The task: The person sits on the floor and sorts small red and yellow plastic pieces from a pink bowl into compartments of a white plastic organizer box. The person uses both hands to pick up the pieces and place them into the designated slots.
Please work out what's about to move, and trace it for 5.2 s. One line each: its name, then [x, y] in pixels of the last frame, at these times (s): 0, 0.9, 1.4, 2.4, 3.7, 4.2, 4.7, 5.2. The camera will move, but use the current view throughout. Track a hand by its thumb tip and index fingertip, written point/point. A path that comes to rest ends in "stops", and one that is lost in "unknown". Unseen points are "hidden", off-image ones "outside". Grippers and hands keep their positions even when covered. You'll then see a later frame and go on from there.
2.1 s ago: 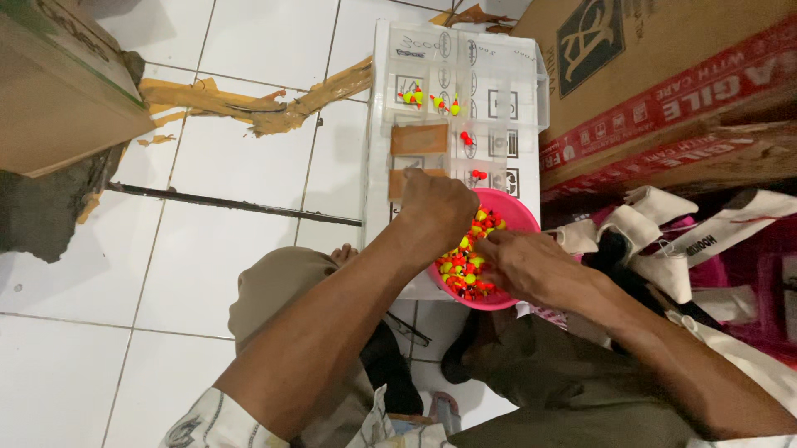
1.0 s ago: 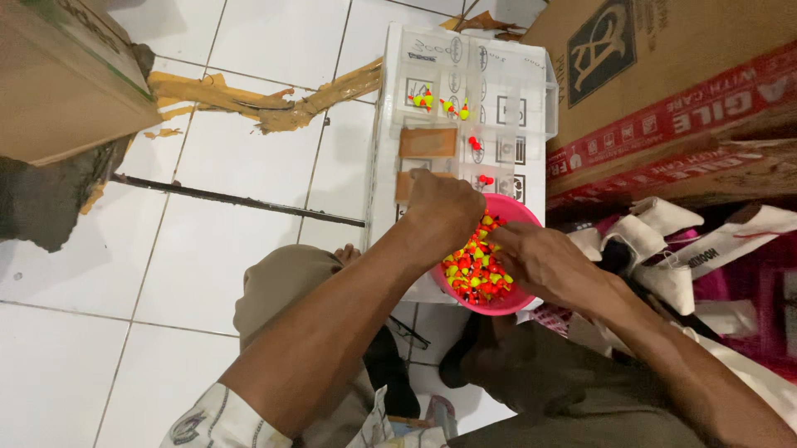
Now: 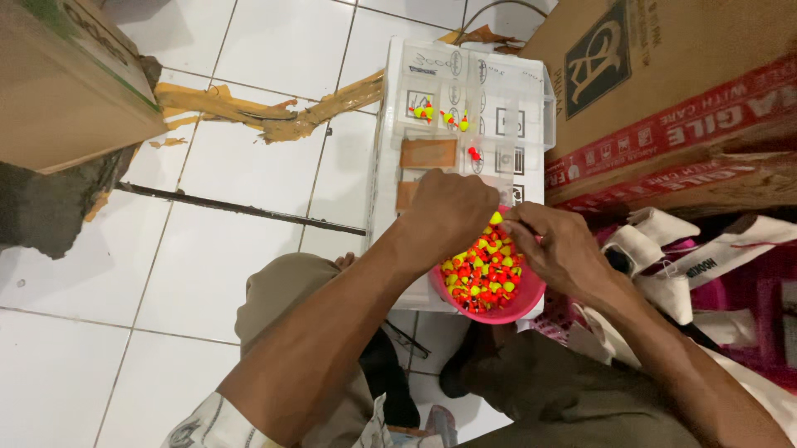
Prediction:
yellow and red plastic float: [497, 219] [449, 101] stops
yellow and red plastic float: hidden hidden hidden hidden [503, 176] [462, 104] stops
left hand: [473, 209]/[475, 215] [451, 207]/[454, 213] [455, 217]/[454, 219] [474, 231]/[462, 223] [456, 216]/[453, 225] [457, 209]/[458, 221] [458, 213]/[457, 222] [458, 216]/[458, 222]
right hand: [506, 227]/[505, 227] [475, 110]/[478, 102] [504, 239]/[495, 236] [483, 266]/[482, 252] [515, 187]/[510, 183] [475, 113]/[472, 115] [478, 114]/[477, 117] [505, 248]/[502, 244]

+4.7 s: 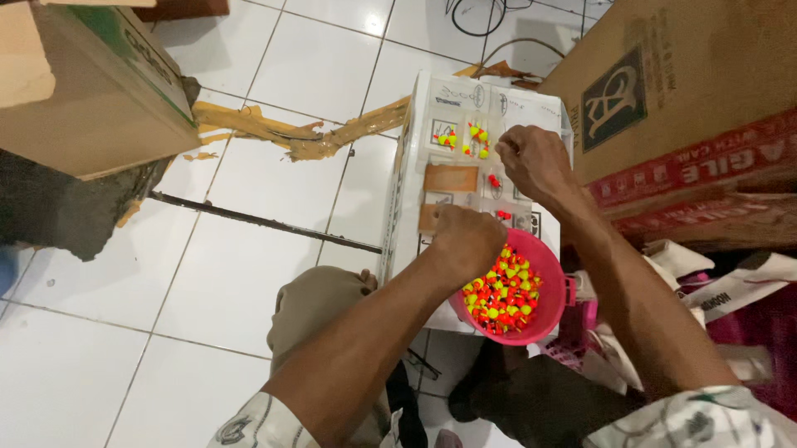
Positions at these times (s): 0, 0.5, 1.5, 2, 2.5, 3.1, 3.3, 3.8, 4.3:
yellow and red plastic float: hidden hidden hidden hidden [518, 251] [509, 180] [470, 143] [463, 142] [454, 141]
left hand: [480, 237]/[477, 246] [480, 240]/[479, 246] [490, 246]/[483, 244] [503, 255]/[497, 250] [501, 257]/[499, 248] [472, 250]/[467, 257] [477, 251]/[475, 255] [488, 236]/[480, 247] [472, 241]/[469, 250]
right hand: [501, 145]/[500, 148] [523, 273]/[519, 269] [496, 284]/[493, 275] [506, 266]/[510, 259] [507, 265]/[507, 252] [520, 191]/[517, 189] [484, 153]/[478, 152] [450, 143]/[448, 146] [514, 244]/[511, 251]

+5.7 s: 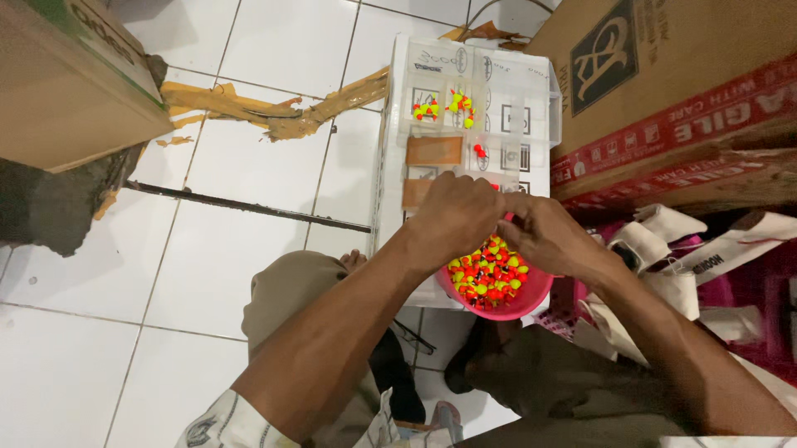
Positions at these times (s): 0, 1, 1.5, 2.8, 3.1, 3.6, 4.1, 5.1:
left hand: [488, 220]/[483, 211] [458, 214]/[460, 224] [459, 214]/[460, 226] [469, 230]/[464, 228] [469, 229]/[468, 225] [472, 220]/[470, 222] [470, 225]/[468, 228] [471, 232]/[470, 227]
right hand: [491, 227]/[487, 230] [448, 104]/[446, 107] [468, 108]/[464, 109] [499, 270]/[492, 253] [476, 252]/[470, 226] [471, 267]/[464, 238] [502, 274]/[480, 260] [480, 247]/[481, 252]

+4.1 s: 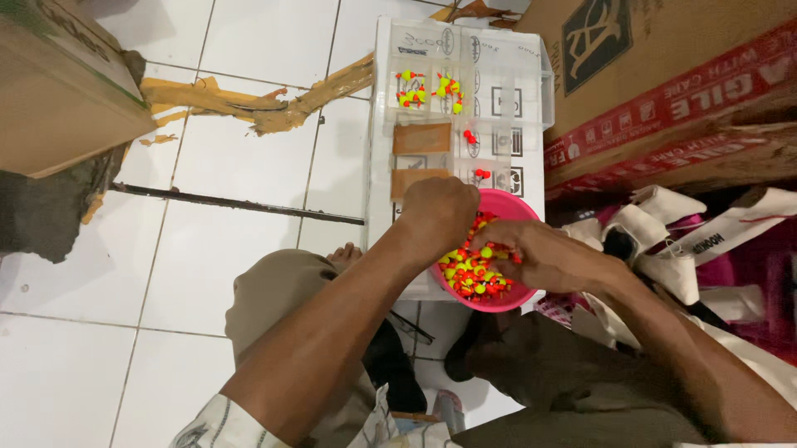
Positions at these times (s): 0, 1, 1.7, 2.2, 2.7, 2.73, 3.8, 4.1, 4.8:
right hand: [493, 265]/[471, 251] [471, 236]/[473, 241] [460, 238]/[471, 233] [468, 245]/[466, 228] [485, 246]/[475, 235] [484, 245]/[475, 235] [472, 241]/[468, 235] [473, 240]/[469, 232] [471, 294]/[453, 270]

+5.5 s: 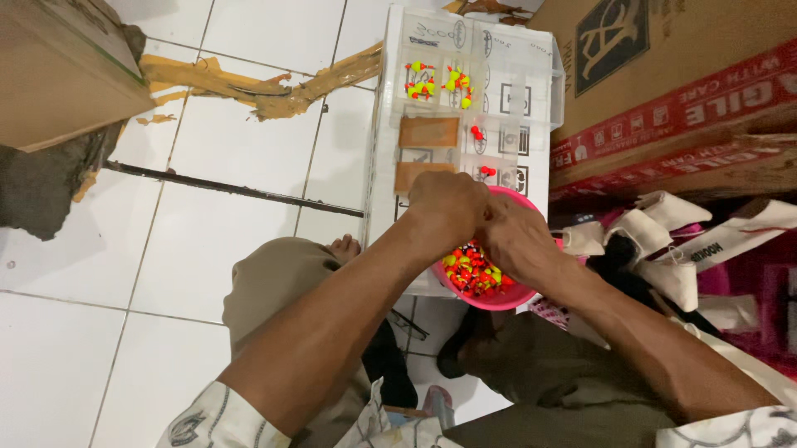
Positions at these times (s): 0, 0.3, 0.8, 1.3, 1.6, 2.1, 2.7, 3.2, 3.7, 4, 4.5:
left hand: [465, 217]/[466, 218] [459, 216]/[461, 217] [466, 217]/[466, 214] [474, 237]/[467, 216] [461, 219]/[462, 214] [459, 214]/[461, 214] [457, 212]/[462, 213] [460, 206]/[462, 211] [461, 208]/[464, 210] [460, 214]/[462, 215] [455, 216]/[460, 217]
right hand: [470, 228]/[476, 221] [471, 231]/[485, 221] [478, 238]/[479, 227] [472, 239]/[462, 216] [468, 246]/[473, 240] [513, 105]/[519, 118] [507, 180]/[500, 190] [477, 240]/[479, 239] [477, 220]/[479, 245] [463, 247]/[474, 235] [520, 137]/[524, 136]

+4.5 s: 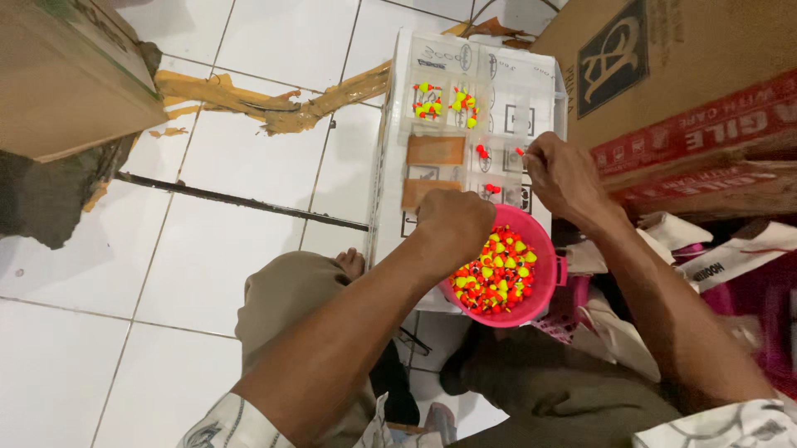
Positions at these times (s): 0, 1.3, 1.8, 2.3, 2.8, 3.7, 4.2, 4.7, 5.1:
small red and black plastic float: [519, 152] [496, 121] stops
left hand: [463, 235]/[467, 236] [464, 233]/[466, 220] [456, 235]/[465, 228] [466, 235]/[470, 235] [481, 236]/[469, 227] [491, 247]/[475, 234] [477, 248]/[469, 234] [467, 235]/[462, 232] [467, 230]/[468, 230]
right hand: [526, 158]/[530, 158] [491, 270]/[482, 249] [484, 262]/[497, 251] [475, 262]/[492, 259] [487, 274]/[482, 262] [496, 265]/[482, 256] [481, 273]/[468, 268] [498, 251]/[491, 243] [555, 149]/[553, 151]

